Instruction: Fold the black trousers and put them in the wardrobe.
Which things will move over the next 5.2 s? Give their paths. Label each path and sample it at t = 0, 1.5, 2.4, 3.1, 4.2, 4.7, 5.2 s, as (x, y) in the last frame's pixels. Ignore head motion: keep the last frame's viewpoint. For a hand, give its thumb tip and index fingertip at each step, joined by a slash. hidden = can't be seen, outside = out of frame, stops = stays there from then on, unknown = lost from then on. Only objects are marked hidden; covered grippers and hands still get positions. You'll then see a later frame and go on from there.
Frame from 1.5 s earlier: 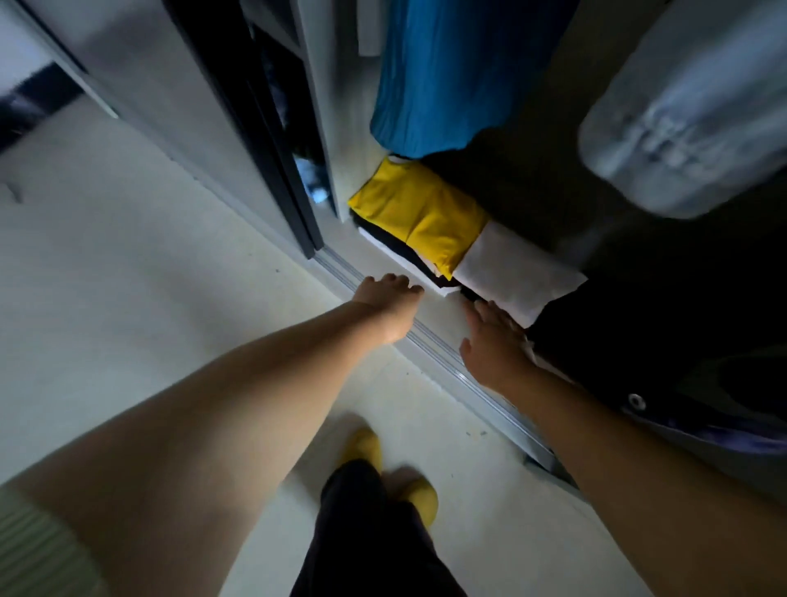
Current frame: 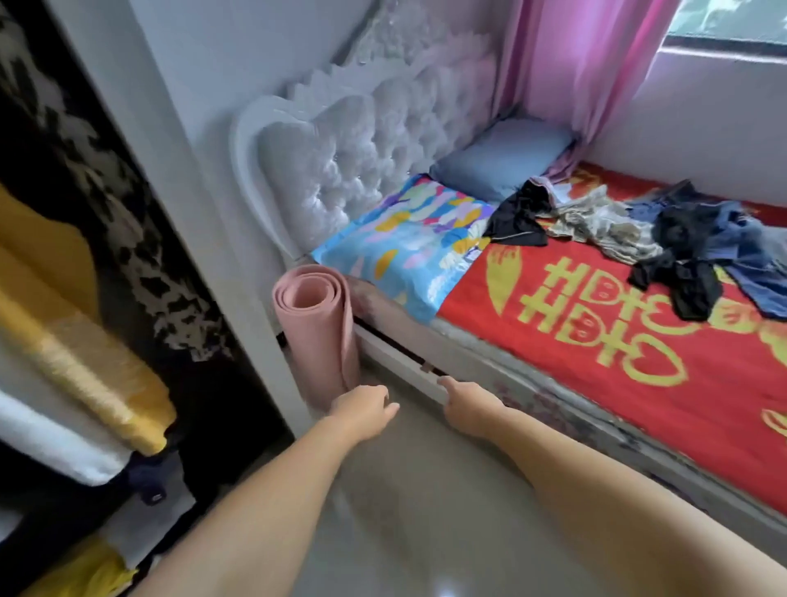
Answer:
plain black garment: (682, 261) (682, 261) (687, 268) (708, 324) (771, 275) (774, 273) outside
left hand: (396, 400)/(386, 399) (706, 319)/(689, 325) (708, 313)/(710, 313) (720, 370)/(733, 379) outside outside outside
right hand: (449, 399)/(438, 377) (760, 346)/(749, 345) (732, 351)/(728, 348) (725, 339)/(719, 349) outside outside outside

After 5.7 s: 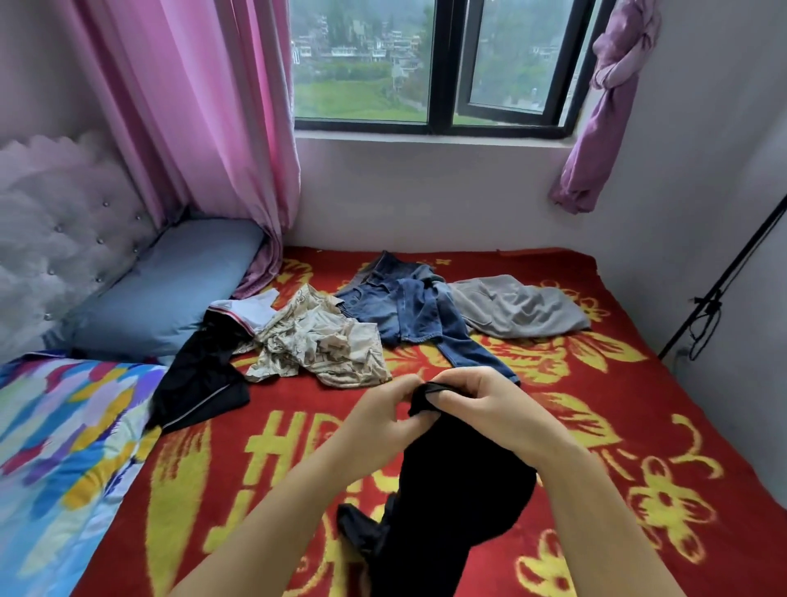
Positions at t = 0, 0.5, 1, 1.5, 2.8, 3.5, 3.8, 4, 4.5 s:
plain black garment: (445, 492) (395, 425) (394, 371) (405, 375) (435, 404) (403, 434) (365, 414) (390, 424) (364, 425)
left hand: (437, 415)/(439, 403) (374, 314)/(342, 341) (310, 289)/(295, 292) (415, 260)/(427, 269) (422, 392)/(423, 385) (388, 331)/(373, 341) (345, 292)/(353, 312) (306, 302)/(316, 312) (351, 318)/(353, 333)
right hand: (424, 391)/(411, 400) (526, 382)/(519, 392) (574, 304)/(552, 301) (439, 368)/(432, 307) (509, 316)/(487, 310) (423, 387)/(411, 371) (362, 433)/(356, 427) (420, 372)/(406, 385) (403, 382)/(390, 376)

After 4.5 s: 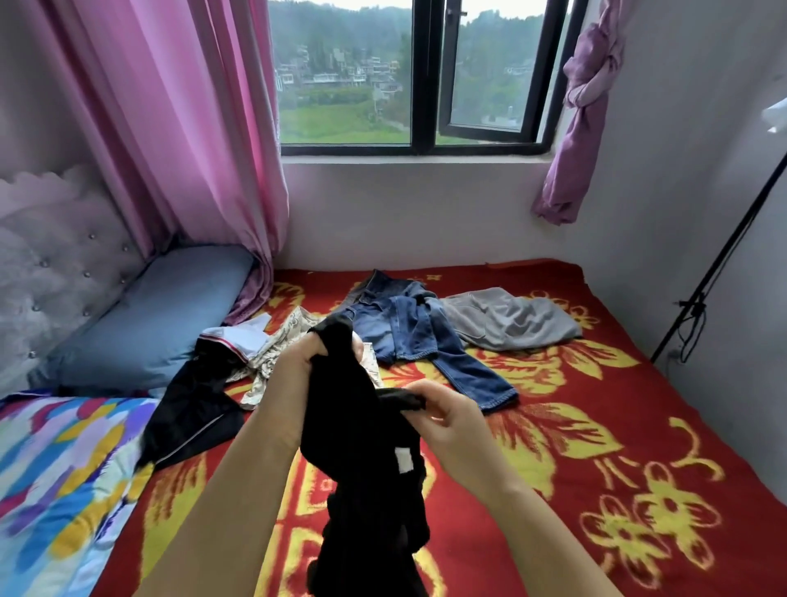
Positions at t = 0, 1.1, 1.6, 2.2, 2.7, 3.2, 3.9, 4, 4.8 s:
plain black garment: (365, 455) (397, 416) (435, 449) (422, 397) (389, 357) (394, 354) (371, 359) (363, 348) (432, 408)
left hand: (348, 348)/(350, 362) (293, 308)/(302, 306) (414, 302)/(424, 309) (421, 271)/(435, 264) (403, 223)/(419, 216) (369, 175)/(380, 178) (294, 170)/(302, 174) (303, 184)/(308, 188) (360, 426)/(373, 422)
right hand: (402, 408)/(389, 403) (539, 327)/(518, 328) (410, 308)/(397, 301) (467, 317)/(431, 284) (485, 356)/(490, 353) (486, 366)/(478, 369) (489, 407)/(486, 410) (504, 378)/(512, 390) (562, 394)/(542, 383)

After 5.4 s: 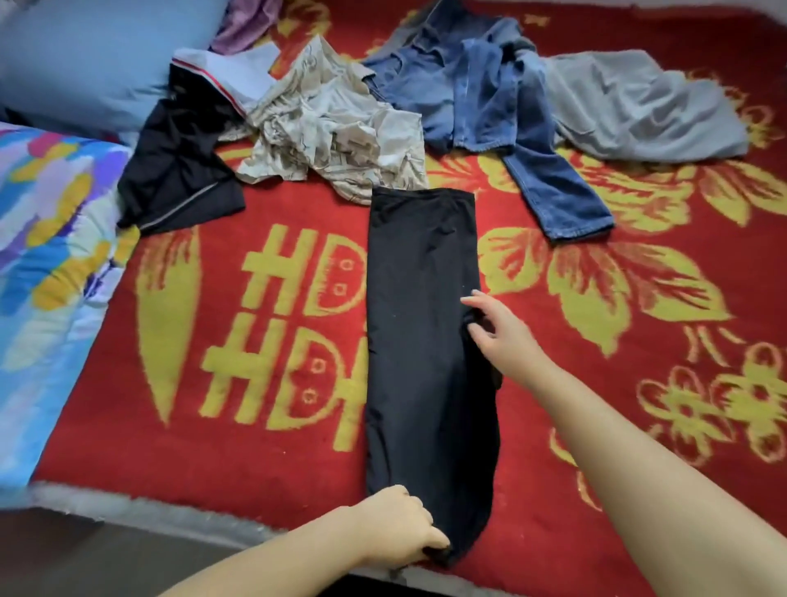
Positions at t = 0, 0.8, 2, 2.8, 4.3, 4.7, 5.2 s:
plain black garment: (428, 369) (420, 289) (413, 317) (410, 344) (390, 339) (198, 452) hidden
left hand: (415, 522)/(438, 526) (408, 299)/(402, 266) (379, 303)/(379, 270) (360, 336)/(376, 350) (353, 364)/(380, 316) (180, 489)/(185, 398) outside
right hand: (477, 330)/(463, 301) (456, 335)/(467, 303) (446, 318)/(445, 284) (450, 342)/(425, 336) (434, 350)/(398, 313) (305, 399)/(211, 382) outside

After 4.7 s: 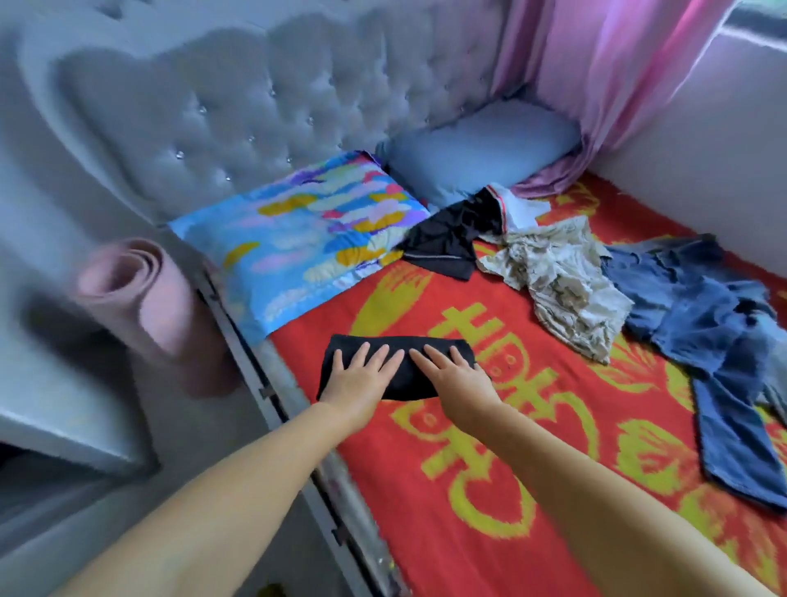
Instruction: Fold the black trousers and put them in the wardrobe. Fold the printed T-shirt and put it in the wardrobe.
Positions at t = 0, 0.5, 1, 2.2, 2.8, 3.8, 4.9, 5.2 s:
plain black garment: (400, 368) outside outside outside outside outside hidden hidden
left hand: (359, 385)/(397, 341) outside outside outside outside outside (91, 561)/(145, 513) (234, 455)/(269, 427)
right hand: (451, 392)/(414, 343) outside outside outside outside outside outside/(256, 547) (353, 535)/(366, 492)

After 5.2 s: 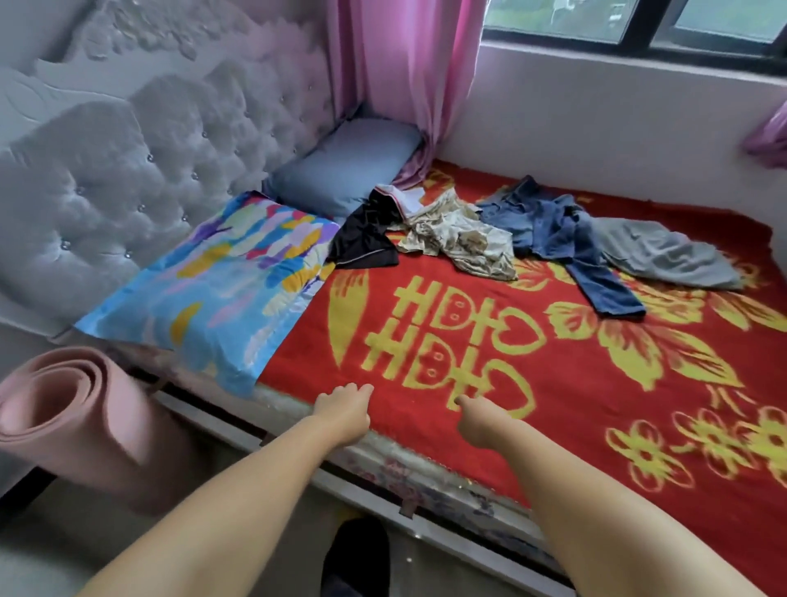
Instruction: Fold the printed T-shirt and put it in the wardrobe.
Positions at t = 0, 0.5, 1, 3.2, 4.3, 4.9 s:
cream printed T-shirt: (457, 234) (457, 234) (457, 234) (502, 301) (569, 275) (589, 255)
left hand: (363, 406)/(370, 382) (408, 309)/(416, 303) (457, 292)/(466, 279) (498, 242)/(508, 242) (555, 174)/(551, 166) (576, 184)/(585, 184)
right hand: (471, 414)/(457, 395) (467, 323)/(467, 318) (490, 325)/(497, 313) (506, 304)/(497, 315) (616, 128)/(610, 117) (657, 106)/(646, 91)

